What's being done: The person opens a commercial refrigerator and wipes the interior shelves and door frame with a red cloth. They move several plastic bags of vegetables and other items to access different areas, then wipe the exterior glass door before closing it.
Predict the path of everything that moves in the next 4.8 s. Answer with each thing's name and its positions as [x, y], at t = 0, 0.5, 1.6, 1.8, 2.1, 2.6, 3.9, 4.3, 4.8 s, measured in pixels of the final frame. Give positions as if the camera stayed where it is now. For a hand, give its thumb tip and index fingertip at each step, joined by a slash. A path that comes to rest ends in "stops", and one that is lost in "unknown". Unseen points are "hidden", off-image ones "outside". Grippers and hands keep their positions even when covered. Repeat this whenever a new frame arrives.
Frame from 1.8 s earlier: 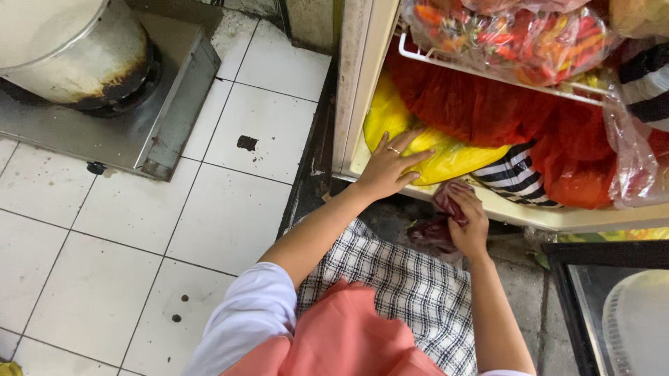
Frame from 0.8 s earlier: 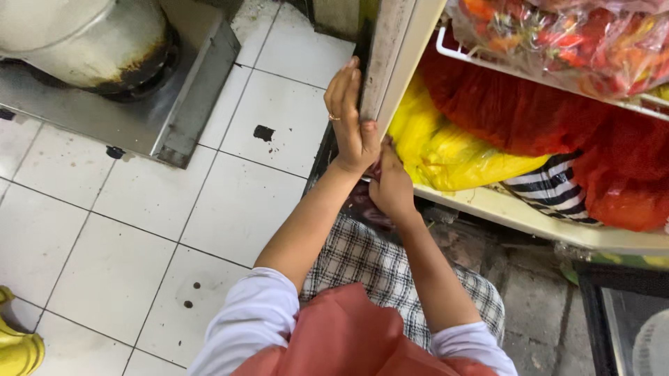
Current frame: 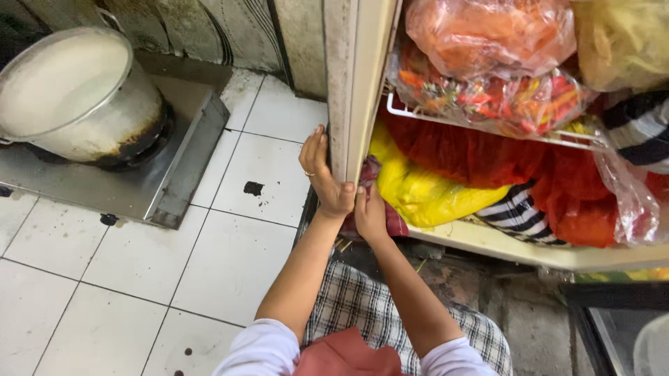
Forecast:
red checked cloth: [374, 198] [403, 235] [466, 247] [499, 260] [478, 268] [364, 176] [374, 113] [353, 196] [349, 186]
left hand: [350, 180]/[321, 133] [363, 163]/[322, 145] [360, 161]/[319, 140] [359, 162]/[317, 140] [357, 167]/[316, 141] [340, 174]/[323, 141] [269, 217]/[251, 200] [274, 211]/[265, 197] [294, 204]/[288, 191]
right hand: [360, 188]/[364, 176] [391, 254]/[382, 227] [461, 261]/[457, 240] [501, 274]/[498, 252] [489, 256]/[490, 246] [357, 174]/[361, 157] [355, 122]/[396, 85] [342, 190]/[357, 173] [339, 182]/[351, 167]

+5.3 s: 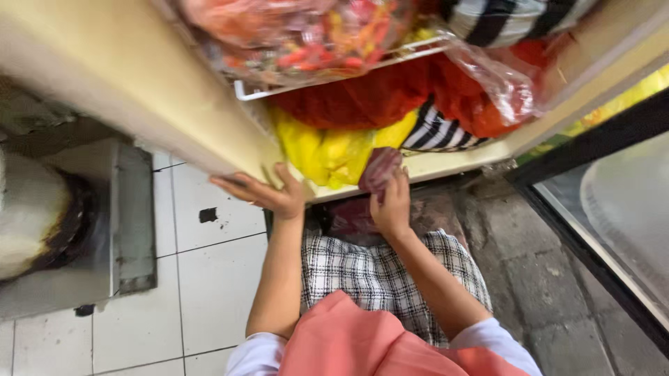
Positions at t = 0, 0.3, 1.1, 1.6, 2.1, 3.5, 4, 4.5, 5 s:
red checked cloth: [371, 183] [392, 190] [469, 175] [449, 172] [417, 209] [427, 212] [426, 140] [447, 199] [439, 215]
clear bag of red chilies: [324, 47] [324, 47] [324, 47] [324, 47] [324, 47] [344, 13] outside [350, 60] [367, 55]
clear bag of sliced carrots: [246, 19] [246, 19] [246, 19] [246, 19] [246, 19] outside outside outside outside
left hand: [274, 169]/[231, 174] [261, 170]/[230, 175] [279, 155]/[230, 154] [290, 155]/[256, 142] [288, 158]/[273, 144] outside outside outside outside
right hand: [376, 191]/[380, 179] [407, 193]/[404, 181] [476, 185]/[487, 160] [447, 182]/[453, 174] [422, 186]/[415, 168] [331, 118]/[317, 14] outside [402, 119]/[411, 48] [417, 122]/[402, 84]

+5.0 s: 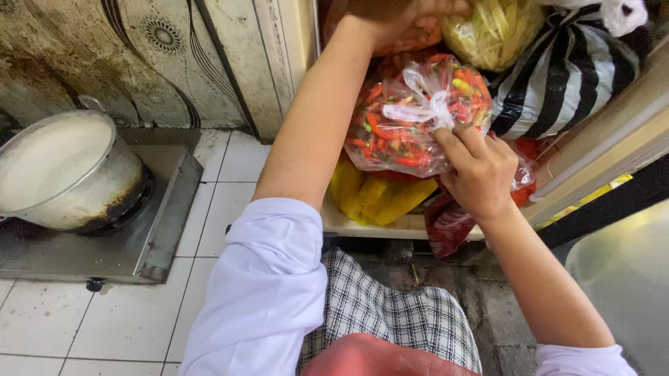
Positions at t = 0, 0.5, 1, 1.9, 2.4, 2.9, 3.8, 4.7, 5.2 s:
red checked cloth: [447, 225] [465, 240] [498, 265] [487, 281] [480, 289] [464, 278] [444, 278] [424, 268] [453, 260]
clear bag of red chilies: [418, 115] [455, 142] [491, 188] [478, 214] [465, 225] [452, 210] [438, 215] [424, 211] [411, 220]
clear bag of sliced carrots: [402, 34] [363, 68] [365, 77] [378, 92] stops
clear bag of yellow-green vegetables: [491, 31] [491, 31] [491, 31] [491, 31] [491, 31] [491, 31] [462, 83] [449, 96] [457, 84]
left hand: [431, 28]/[456, 3] [433, 67]/[462, 39] [420, 82]/[416, 73] [448, 34]/[460, 9] [407, 56]/[404, 37] [387, 29]/[383, 11] [444, 64]/[438, 50] [419, 77]/[411, 83] unknown
right hand: [441, 161]/[438, 131] [483, 179]/[508, 171] [536, 196]/[558, 197] [515, 225]/[533, 226] [500, 237]/[512, 231] [486, 223]/[502, 219] [471, 231]/[481, 223] [430, 254]/[428, 236] [458, 238]/[448, 220]

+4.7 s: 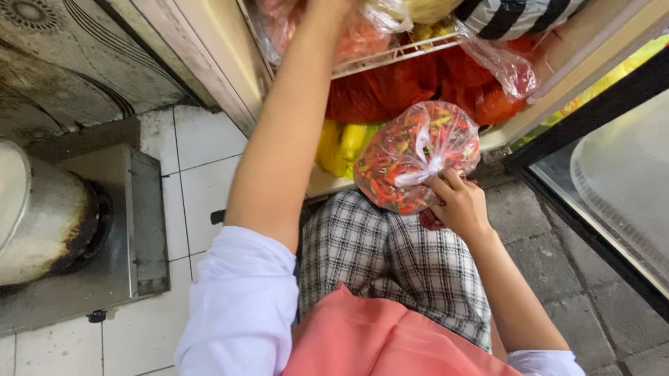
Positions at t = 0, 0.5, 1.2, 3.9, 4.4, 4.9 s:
red checked cloth: [431, 218] [469, 214] [480, 113] [476, 85] [474, 101] [491, 108]
clear bag of red chilies: [416, 157] [411, 180] [418, 200] stops
clear bag of yellow-green vegetables: [418, 10] outside outside outside outside outside
right hand: [433, 202]/[428, 184] [469, 188]/[455, 170] outside outside outside [523, 4]/outside

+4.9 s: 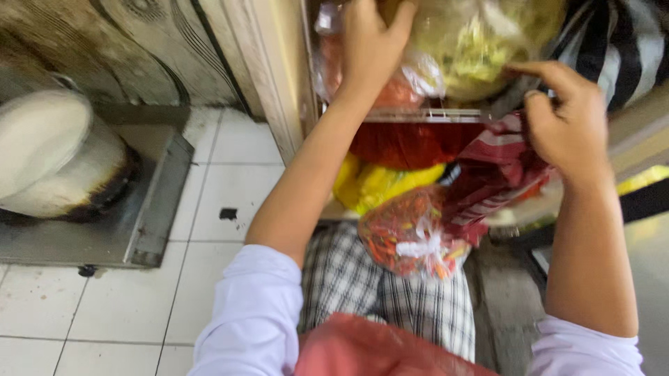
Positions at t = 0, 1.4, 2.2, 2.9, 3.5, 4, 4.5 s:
red checked cloth: [497, 172] [470, 293] [458, 242] [415, 200] [405, 167] [397, 179] [438, 240]
clear bag of red chilies: [413, 232] [423, 227] [422, 77] [389, 6] outside [348, 15] [335, 3]
clear bag of yellow-green vegetables: [481, 47] [562, 22] stops
left hand: [410, 18]/[392, 2] [415, 240]/[422, 234] [410, 138]/[392, 119] outside outside outside [362, 33]/outside
right hand: [542, 93]/[526, 70] [470, 241]/[466, 235] [465, 133]/[501, 77] [366, 103]/[401, 12] [371, 13]/outside [378, 75]/[398, 14] [498, 209]/[511, 217]

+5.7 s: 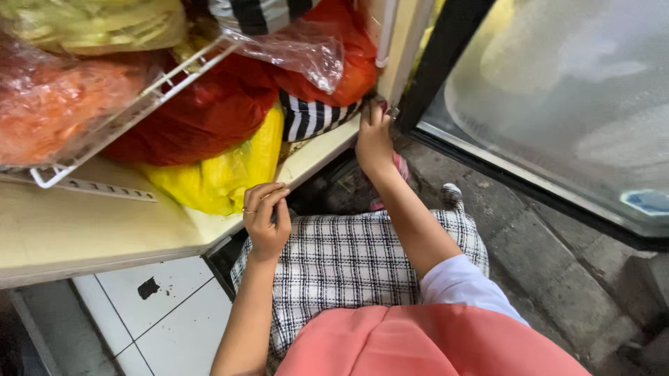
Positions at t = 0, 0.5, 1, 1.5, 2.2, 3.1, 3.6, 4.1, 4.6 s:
red checked cloth: [391, 167] [378, 162] [374, 173] [343, 161] [366, 147] hidden hidden hidden hidden
black-framed glass refrigerator door: [554, 104] [554, 104] [554, 104] [554, 104] [554, 104] [554, 104] outside outside hidden
left hand: [282, 196]/[285, 192] [381, 203]/[371, 173] [364, 175]/[371, 156] [318, 176]/[317, 166] [325, 172]/[325, 163] unknown
right hand: [367, 131]/[367, 105] [415, 151]/[392, 126] [373, 192]/[388, 139] [344, 179]/[338, 153] [375, 150]/[372, 128] unknown

